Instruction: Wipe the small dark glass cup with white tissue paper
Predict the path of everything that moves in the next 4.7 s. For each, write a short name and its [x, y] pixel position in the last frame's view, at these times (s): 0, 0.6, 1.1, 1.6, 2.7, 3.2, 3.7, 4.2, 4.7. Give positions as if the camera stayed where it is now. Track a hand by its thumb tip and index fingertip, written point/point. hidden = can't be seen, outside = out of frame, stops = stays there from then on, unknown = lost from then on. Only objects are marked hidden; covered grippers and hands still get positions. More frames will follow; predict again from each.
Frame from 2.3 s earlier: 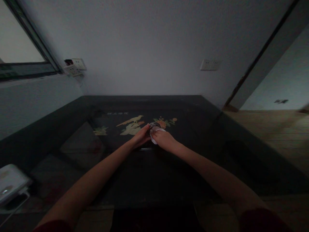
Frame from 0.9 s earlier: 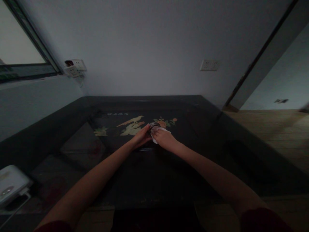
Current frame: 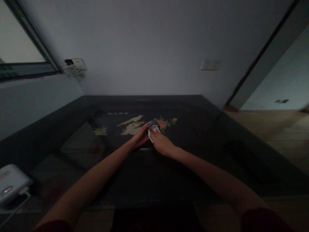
right hand: [153, 140]/[147, 132] [154, 135]/[151, 128] [153, 139]/[150, 135] [153, 138]/[149, 130] [153, 140]/[148, 131] [153, 136]/[150, 128] [154, 136]/[152, 133] [152, 138]/[150, 130] [152, 137]/[151, 134]

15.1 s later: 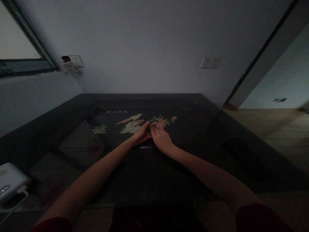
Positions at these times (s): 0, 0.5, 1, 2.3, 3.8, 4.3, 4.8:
small dark glass cup: [154, 126] [154, 127] [151, 127] [142, 127] [161, 129] [164, 130] [166, 126]
white tissue paper: [156, 126] [154, 128] [162, 123] [155, 144] [156, 144] [159, 145] [150, 133]
left hand: [149, 123]/[155, 123] [148, 123]/[155, 124] [146, 122]/[154, 123] [133, 121]/[146, 124] [149, 132]/[148, 129] [155, 139]/[152, 141] [148, 132]/[146, 130]
right hand: [153, 134]/[150, 127] [156, 135]/[148, 130] [164, 122]/[162, 118] [159, 139]/[158, 127] [167, 125]/[162, 126] [170, 124]/[166, 127] [174, 123]/[168, 124]

